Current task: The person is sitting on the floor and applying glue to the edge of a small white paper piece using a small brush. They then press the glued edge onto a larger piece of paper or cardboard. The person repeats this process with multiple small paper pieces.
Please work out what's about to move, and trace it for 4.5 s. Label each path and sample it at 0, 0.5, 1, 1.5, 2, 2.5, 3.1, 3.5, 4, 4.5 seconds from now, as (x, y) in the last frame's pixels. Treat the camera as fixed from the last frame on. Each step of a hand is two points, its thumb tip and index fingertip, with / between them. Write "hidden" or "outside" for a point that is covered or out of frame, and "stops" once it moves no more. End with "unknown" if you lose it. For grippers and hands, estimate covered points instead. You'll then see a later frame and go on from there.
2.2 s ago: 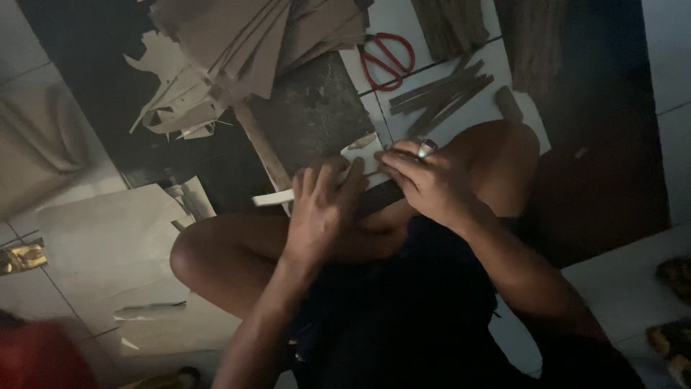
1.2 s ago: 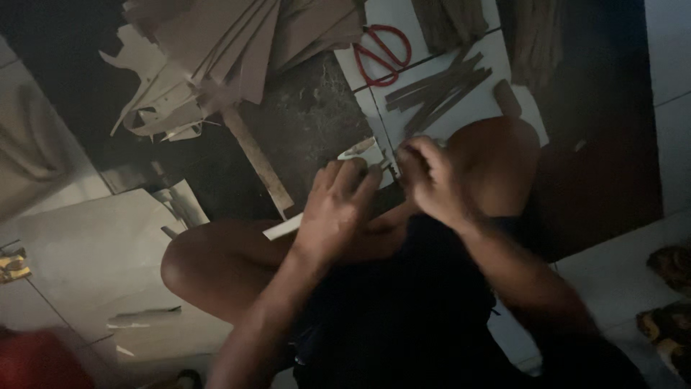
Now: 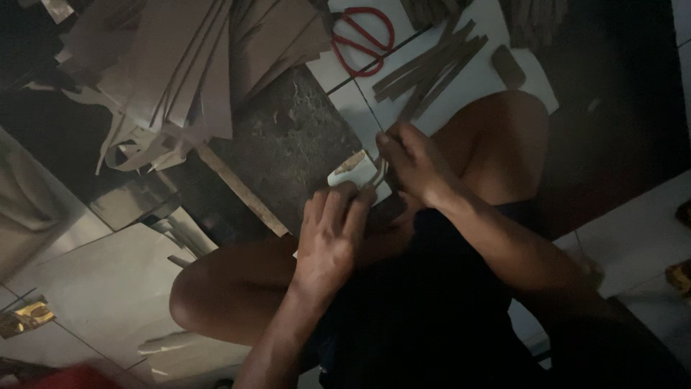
brown and white strip: (376, 179) (380, 175) (380, 172) (379, 167) (379, 162) (411, 134) hidden hidden hidden hidden
brown and white strip: hidden hidden hidden hidden hidden hidden (208, 36) (261, 60) (318, 226) (277, 249)
left hand: (357, 212)/(368, 188) (360, 209)/(370, 188) (362, 206)/(371, 187) (363, 209)/(371, 189) (364, 207)/(373, 191) (365, 215)/(377, 197) (208, 99)/(180, 53) (235, 131)/(232, 97) (324, 248)/(327, 221) (344, 221)/(351, 195)
right hand: (379, 136)/(381, 145) (376, 129)/(381, 140) (374, 125)/(378, 134) (371, 116)/(378, 125) (378, 113)/(380, 107) (461, 44)/(461, 41) (488, 57)/(494, 43) (486, 89)/(491, 79) (376, 193)/(366, 179) (382, 190)/(365, 188)

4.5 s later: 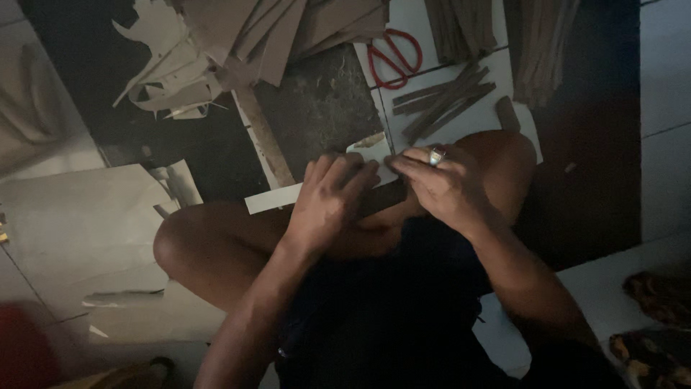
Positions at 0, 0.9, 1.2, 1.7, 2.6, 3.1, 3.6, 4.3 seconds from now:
brown and white strip: (292, 194) (299, 216) (386, 167) (395, 166) (396, 163) (395, 156) (421, 142) (319, 196)
left hand: (361, 188)/(375, 164) (386, 198)/(388, 165) (378, 191)/(387, 167) (372, 185)/(388, 163) (375, 185)/(388, 166) (381, 183)/(391, 169) (390, 189)/(399, 166) (349, 195)/(356, 157)
right hand: (405, 166)/(392, 159) (399, 148)/(397, 157) (407, 143)/(398, 152) (408, 133)/(404, 144) (408, 118)/(404, 132) (402, 118)/(401, 127) (465, 88)/(467, 86) (389, 226)/(389, 200)

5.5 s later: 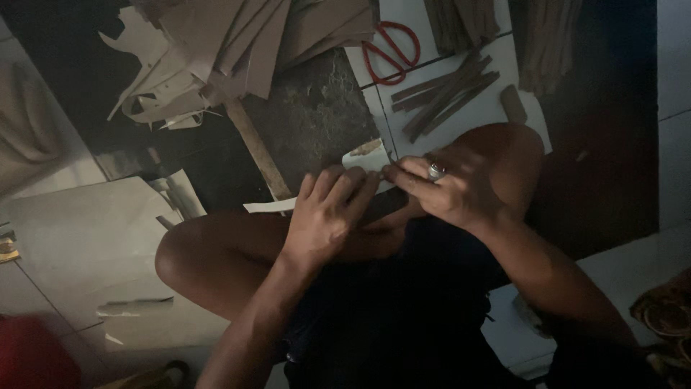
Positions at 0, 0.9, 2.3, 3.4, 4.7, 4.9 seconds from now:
brown and white strip: (287, 204) (387, 174) (398, 165) stops
left hand: (359, 198)/(376, 172) (388, 198)/(394, 170) (376, 186)/(393, 169) (379, 188)/(397, 172) (384, 191)/(400, 173) (384, 194)/(405, 173)
right hand: (385, 195)/(392, 172) (402, 150)/(398, 159) (402, 134)/(400, 146) (396, 126)/(399, 137) (388, 115)/(393, 125) (393, 115)/(397, 121)

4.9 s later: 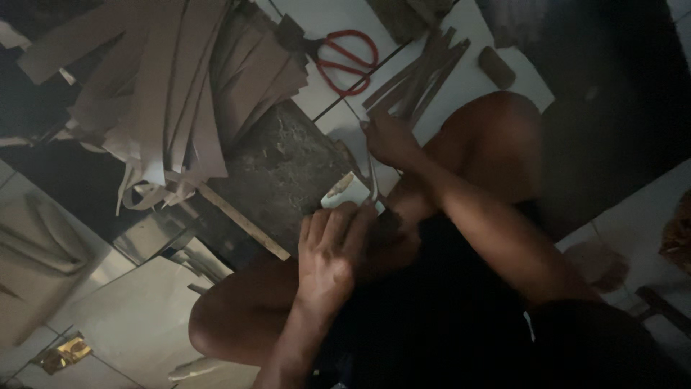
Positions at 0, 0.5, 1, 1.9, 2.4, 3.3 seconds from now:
brown and white strip: (374, 178) (368, 154) (448, 198) outside hidden hidden
brown and white strip: hidden hidden hidden hidden (162, 79) (312, 225)
left hand: (359, 225)/(370, 201) (335, 227)/(343, 206) unknown
right hand: (365, 122)/(373, 123) (395, 86)/(390, 84) (501, 128)/(486, 117) (480, 26)/(476, 18) (463, 79)/(462, 74) (370, 194)/(353, 182)

